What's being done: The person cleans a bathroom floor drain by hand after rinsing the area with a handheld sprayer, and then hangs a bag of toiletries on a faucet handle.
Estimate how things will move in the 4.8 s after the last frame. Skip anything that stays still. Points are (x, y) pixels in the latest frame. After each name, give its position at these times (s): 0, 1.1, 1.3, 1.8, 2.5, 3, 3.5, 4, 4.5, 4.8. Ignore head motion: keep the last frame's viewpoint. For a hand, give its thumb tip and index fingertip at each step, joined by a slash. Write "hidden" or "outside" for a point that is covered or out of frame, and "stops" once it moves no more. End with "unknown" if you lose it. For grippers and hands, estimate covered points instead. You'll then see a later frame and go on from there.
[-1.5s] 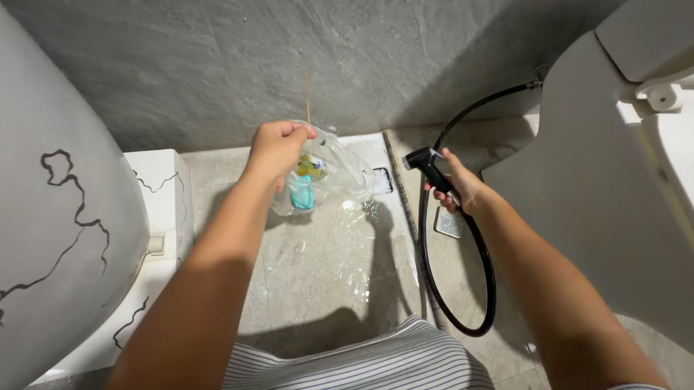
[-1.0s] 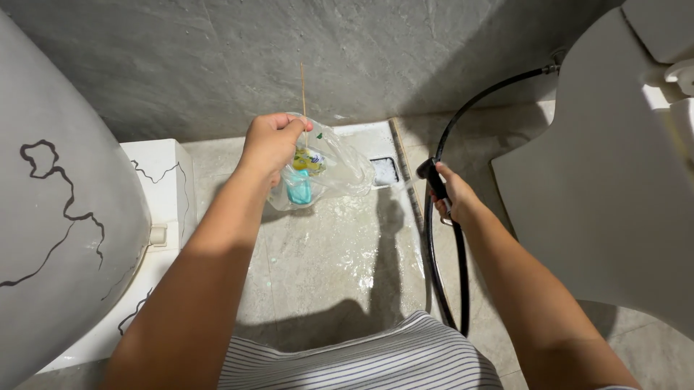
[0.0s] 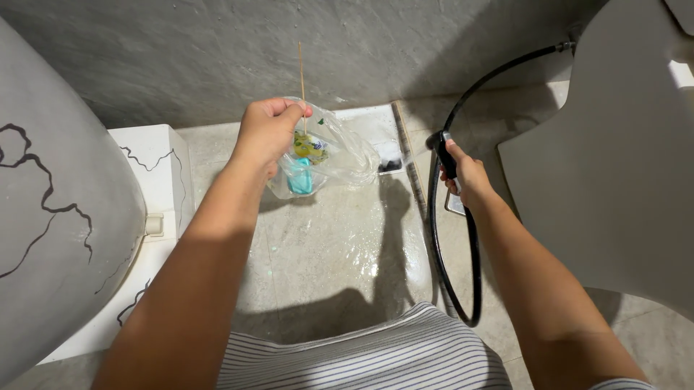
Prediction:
black handheld sprayer with hose: (445, 155) (422, 148) (425, 149) (424, 143) (421, 145) (414, 153) (421, 148) (422, 142) (427, 160) (419, 150)
right hand: (450, 141)/(444, 167) (423, 138)/(423, 161) (427, 138)/(424, 162) (426, 133)/(424, 159) (425, 137)/(420, 161) (414, 144)/(418, 167) (423, 139)/(420, 163) (427, 134)/(421, 158) (429, 147)/(426, 173) (427, 140)/(419, 163)

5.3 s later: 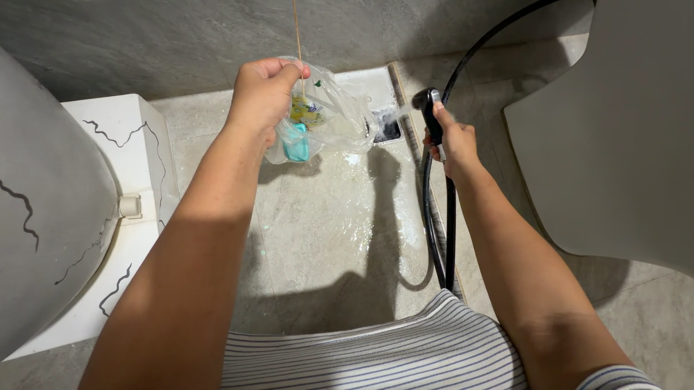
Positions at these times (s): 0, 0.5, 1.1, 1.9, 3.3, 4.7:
clear plastic bag with packets: (317, 113) (320, 115) (321, 115) (317, 114) (312, 110) (298, 103)
thin wooden stick: (297, 40) (299, 39) (299, 37) (297, 36) (292, 32) (267, 26)
black handheld sprayer with hose: (432, 114) (420, 124) (434, 116) (432, 117) (447, 107) (442, 88)
left hand: (301, 65)/(309, 75) (302, 65)/(311, 74) (302, 67)/(309, 74) (300, 63)/(309, 72) (295, 58)/(305, 68) (270, 51)/(280, 57)
right hand: (438, 102)/(429, 130) (425, 113)/(424, 141) (440, 106)/(432, 134) (438, 106)/(431, 134) (479, 89)/(439, 126) (462, 79)/(436, 106)

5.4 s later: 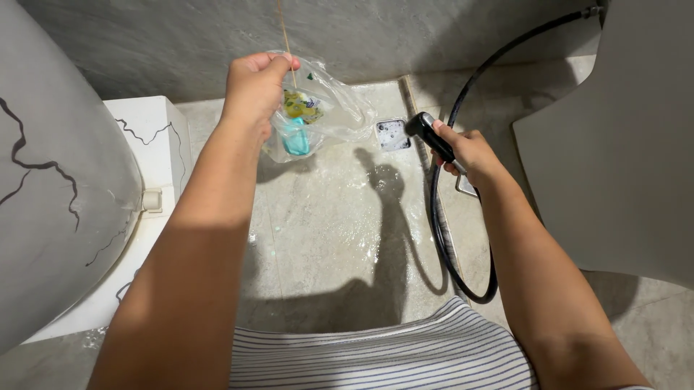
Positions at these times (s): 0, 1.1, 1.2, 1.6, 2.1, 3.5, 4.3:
clear plastic bag with packets: (314, 108) (310, 108) (309, 106) (311, 108) (312, 108) (384, 14) outside
thin wooden stick: (285, 36) (286, 36) (286, 36) (286, 36) (286, 35) outside outside
black handheld sprayer with hose: (432, 135) (446, 123) (440, 119) (441, 124) (436, 127) outside hidden
left hand: (288, 61)/(298, 65) (288, 58)/(298, 66) (288, 59)/(297, 65) (288, 56)/(298, 66) (289, 55)/(299, 64) outside outside
right hand: (437, 122)/(436, 152) (453, 112)/(449, 142) (449, 108)/(441, 138) (448, 111)/(445, 142) (444, 115)/(441, 144) outside unknown

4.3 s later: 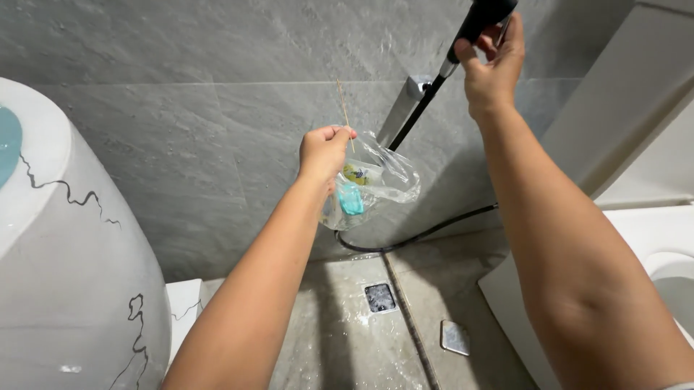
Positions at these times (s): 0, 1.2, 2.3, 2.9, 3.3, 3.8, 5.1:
clear plastic bag with packets: (367, 181) (353, 239) (335, 243) (233, 181) hidden hidden hidden
thin wooden stick: (345, 112) (332, 191) (302, 197) (57, 246) hidden hidden hidden
left hand: (348, 129)/(354, 138) (335, 206)/(339, 213) (309, 220)/(316, 218) (137, 170)/(173, 169) unknown
right hand: (458, 46)/(481, 21) (454, 228)/(448, 234) (442, 210)/(421, 209) outside outside unknown

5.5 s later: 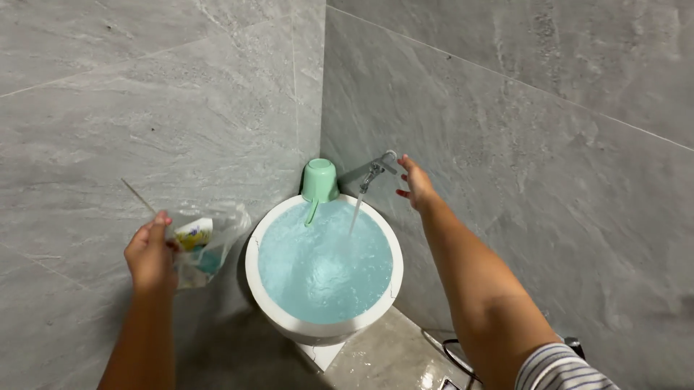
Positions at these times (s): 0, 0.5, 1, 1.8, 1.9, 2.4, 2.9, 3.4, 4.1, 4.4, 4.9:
clear plastic bag with packets: (204, 243) (192, 244) (187, 249) (287, 277) (320, 288) (475, 360) (531, 383) (512, 366) (469, 359) (462, 354) (453, 353)
thin wooden stick: (142, 200) (131, 195) (124, 200) (244, 224) (284, 229) (460, 290) (510, 319) (517, 329) outside outside outside
chrome faucet handle: (384, 166) (376, 180) (375, 184) (382, 139) (382, 139) (382, 139) hidden hidden hidden hidden hidden
left hand: (162, 216)/(171, 222) (148, 215)/(158, 219) (140, 222)/(152, 223) (252, 257)/(259, 256) (290, 264)/(296, 263) (457, 324)/(460, 320) (512, 352)/(513, 350) (512, 351)/(509, 348) (462, 344)/(466, 343) (457, 335)/(461, 335) (453, 334)/(456, 335)
right hand: (405, 157)/(398, 161) (381, 179)/(380, 185) (378, 163)/(375, 173) (521, 257)/(476, 241) (555, 288)/(508, 266) outside (584, 387)/(569, 380) (524, 348)/(519, 346) outside outside outside

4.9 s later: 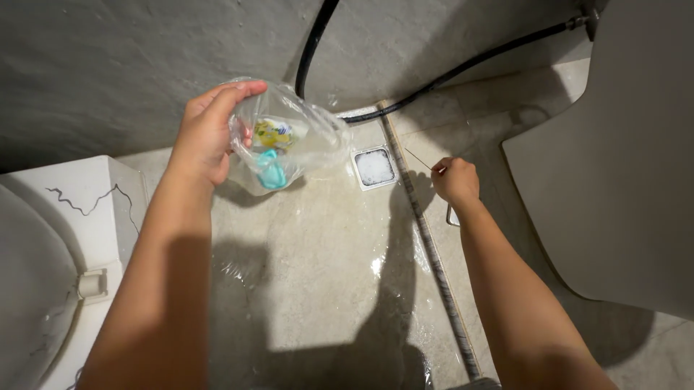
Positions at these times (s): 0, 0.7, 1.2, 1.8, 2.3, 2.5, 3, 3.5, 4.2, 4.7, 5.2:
clear plastic bag with packets: (284, 135) (277, 150) (284, 151) (286, 151) (300, 145) (301, 144) (295, 142) (297, 143) stops
thin wooden stick: (420, 160) (398, 163) (387, 171) (394, 165) (394, 169) (393, 169) (382, 173) (383, 174) (387, 173) (392, 165) (389, 164)
left hand: (242, 90)/(260, 89) (242, 109)/(261, 114) (244, 111)/(263, 111) (251, 115)/(265, 113) (265, 113)/(282, 108) (261, 113)/(278, 105) (254, 110)/(272, 102) (260, 112)/(275, 104) (263, 109)/(276, 102) (268, 109)/(280, 96) (266, 108)/(278, 95)
right hand: (436, 173)/(434, 171) (417, 172)/(414, 169) (408, 169)/(405, 167) (413, 166)/(410, 163) (409, 169)/(407, 165) (411, 169)/(409, 168) (398, 172)/(394, 170) (403, 173)/(400, 171) (405, 177)/(401, 175) (406, 169)/(405, 167) (407, 169)/(404, 168)

